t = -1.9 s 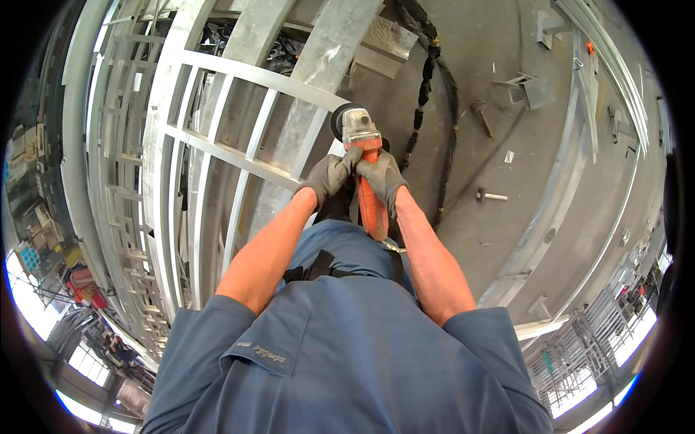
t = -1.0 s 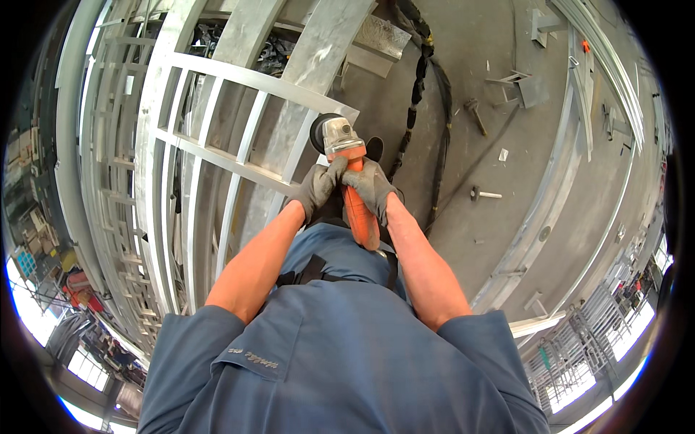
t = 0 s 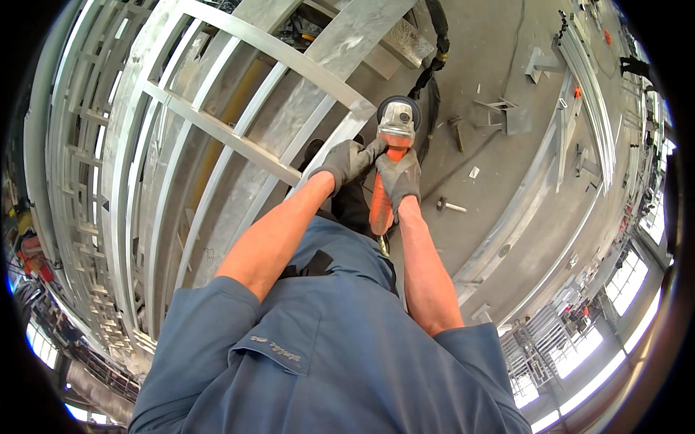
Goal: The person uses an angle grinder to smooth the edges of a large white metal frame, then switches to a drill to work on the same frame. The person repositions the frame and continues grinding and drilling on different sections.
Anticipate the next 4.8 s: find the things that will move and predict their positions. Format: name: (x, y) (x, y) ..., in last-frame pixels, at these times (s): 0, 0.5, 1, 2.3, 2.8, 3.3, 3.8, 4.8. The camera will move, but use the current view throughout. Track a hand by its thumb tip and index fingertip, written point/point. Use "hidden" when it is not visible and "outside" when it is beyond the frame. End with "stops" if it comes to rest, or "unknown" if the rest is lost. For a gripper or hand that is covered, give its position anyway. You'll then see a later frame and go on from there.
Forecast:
orange angle grinder: (392, 158) (386, 156) (387, 159) (381, 158) (388, 159) (365, 178) (369, 161) (364, 166)
left hand: (387, 143)/(362, 169) (378, 141)/(363, 168) (378, 143)/(363, 168) (372, 147)/(361, 167) (379, 146)/(362, 170) (358, 172)/(346, 191) (364, 151)/(344, 174) (358, 197)/(339, 199)
right hand: (380, 157)/(398, 149) (375, 156)/(394, 147) (376, 155)/(396, 148) (365, 160)/(381, 145) (375, 157)/(393, 150) (352, 181)/(359, 168) (354, 166)/(359, 156) (378, 156)/(354, 149)

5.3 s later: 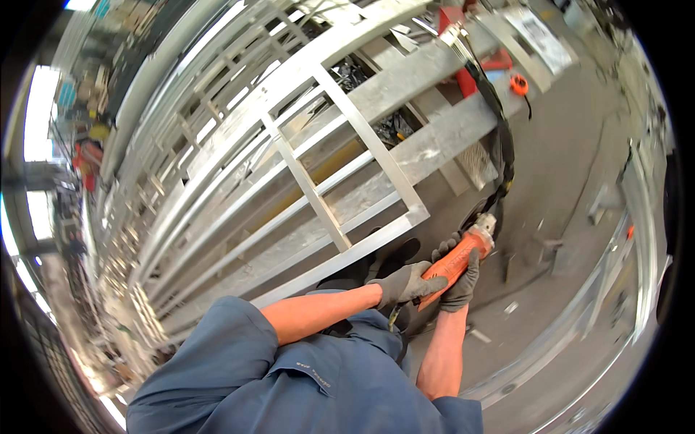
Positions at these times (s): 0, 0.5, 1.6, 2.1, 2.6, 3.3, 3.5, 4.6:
orange angle grinder: (458, 258) (470, 102) (346, 60) (346, 64) (347, 61) (345, 63) (346, 64) (350, 60)
left hand: (446, 282)/(434, 276) (394, 152)/(404, 157) (351, 67)/(350, 73) (358, 71)/(354, 77) (357, 69)/(353, 75) (355, 71)/(352, 75) (357, 70)/(354, 76) (351, 67)/(352, 73)
right hand: (475, 249)/(458, 237) (453, 89)/(461, 78) (334, 68)/(342, 67) (334, 73)/(344, 66) (333, 72)/(347, 63) (335, 73)/(345, 65) (337, 74)/(343, 67) (341, 70)/(352, 63)

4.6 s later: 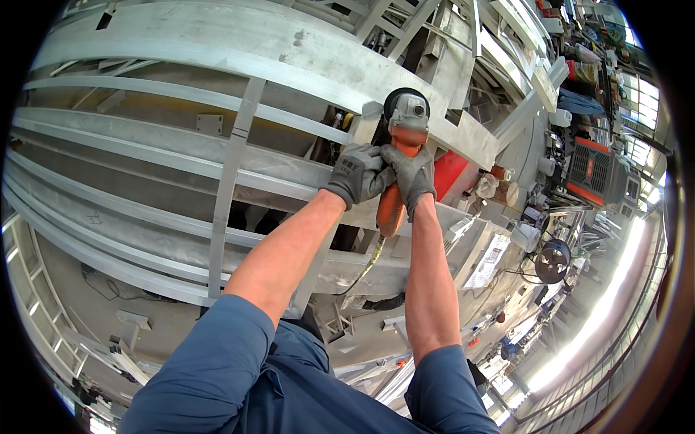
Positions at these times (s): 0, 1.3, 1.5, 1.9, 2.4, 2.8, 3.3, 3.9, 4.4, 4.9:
orange angle grinder: (404, 154) (400, 158) (401, 158) (399, 158) (397, 160) (401, 159) (401, 158) (401, 160) (397, 156) (416, 185)
left hand: (398, 172)/(388, 166) (396, 181)/(385, 172) (396, 180)/(385, 171) (396, 182)/(386, 170) (392, 186)/(384, 180) (394, 184)/(385, 177) (394, 180)/(386, 175) (396, 178)/(387, 170) (393, 184)/(388, 174) (401, 184)/(379, 175)
right hand: (386, 150)/(398, 144) (380, 154)/(398, 147) (381, 155)/(398, 148) (380, 157)/(395, 149) (380, 164)/(390, 154) (381, 159)/(397, 148) (380, 159)/(390, 151) (385, 155)/(389, 150) (378, 163)/(385, 148) (408, 176)/(415, 165)

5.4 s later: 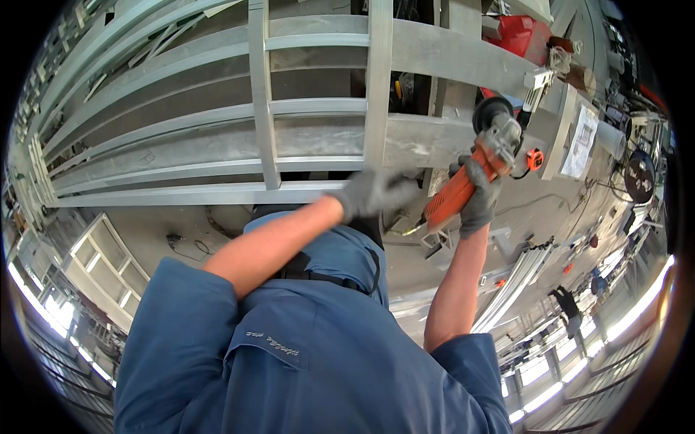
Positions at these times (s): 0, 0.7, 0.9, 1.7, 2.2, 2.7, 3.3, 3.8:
orange angle grinder: (474, 174) (432, 249) (411, 211) (420, 217) (408, 217) (376, 289) (364, 269) (280, 307)
left hand: (412, 192)/(415, 171) (390, 279)/(394, 266) (396, 260)/(395, 236) (392, 252)/(382, 230) (372, 241)/(366, 232) (355, 296)/(353, 294) (364, 244)/(358, 242) (285, 288)/(280, 283)
right hand: (473, 164)/(477, 150) (447, 241)/(445, 218) (408, 191)/(411, 185) (410, 200)/(407, 197) (402, 195)/(398, 194) (350, 276)/(334, 268) (191, 301)/(194, 297) (206, 413)/(207, 412)

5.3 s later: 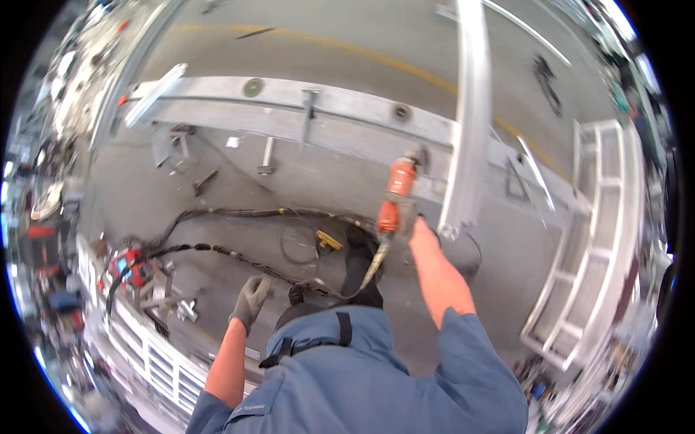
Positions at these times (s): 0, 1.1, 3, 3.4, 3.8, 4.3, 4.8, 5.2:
orange angle grinder: (399, 193) (428, 148) stops
gray electric drill: (460, 277) (460, 277) (460, 277) (454, 275) (443, 304) (446, 370) (431, 433) outside
left hand: (266, 282)/(268, 282) (282, 352)/(285, 356) (424, 367)/(398, 367) (425, 364)/(399, 364) (433, 367)/(416, 375) (472, 373)/(454, 367) outside/(433, 430) outside
right hand: (390, 192)/(387, 201) (407, 210)/(415, 204) (463, 301)/(467, 284) (456, 280)/(456, 272) (442, 307)/(439, 297) (435, 372)/(426, 356) (441, 426)/(422, 420) (439, 428)/(412, 430)

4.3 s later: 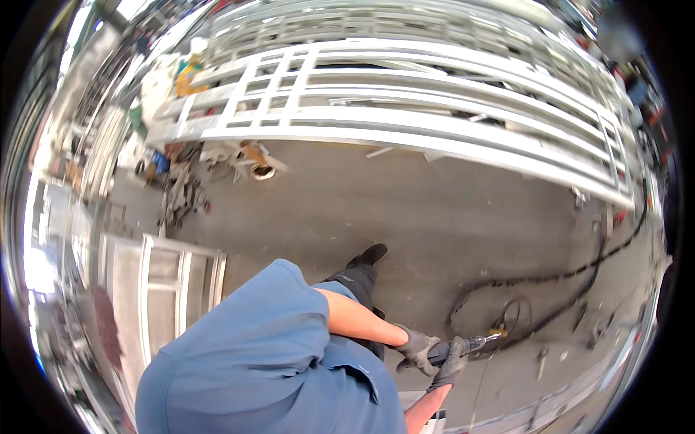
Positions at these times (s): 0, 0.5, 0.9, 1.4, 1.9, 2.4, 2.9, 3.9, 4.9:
gray electric drill: (451, 349) (432, 244) (437, 203) (535, 216) (560, 191) (611, 193) (636, 201) (614, 160) (612, 161)
left hand: (427, 369)/(430, 346) (434, 261)/(438, 259) (443, 209)/(446, 209) (544, 220)/(538, 222) (568, 186)/(562, 198) (615, 178)/(613, 193) (634, 193)/(631, 211) (600, 166)/(603, 166) (602, 165)/(606, 165)
right hand: (459, 338)/(460, 337) (435, 279)/(449, 262) (424, 260)/(456, 237) (499, 264)/(524, 249) (547, 219)/(557, 219) (611, 219)/(605, 217) (635, 204)/(637, 217) (614, 148)/(617, 146) (609, 150)/(611, 153)

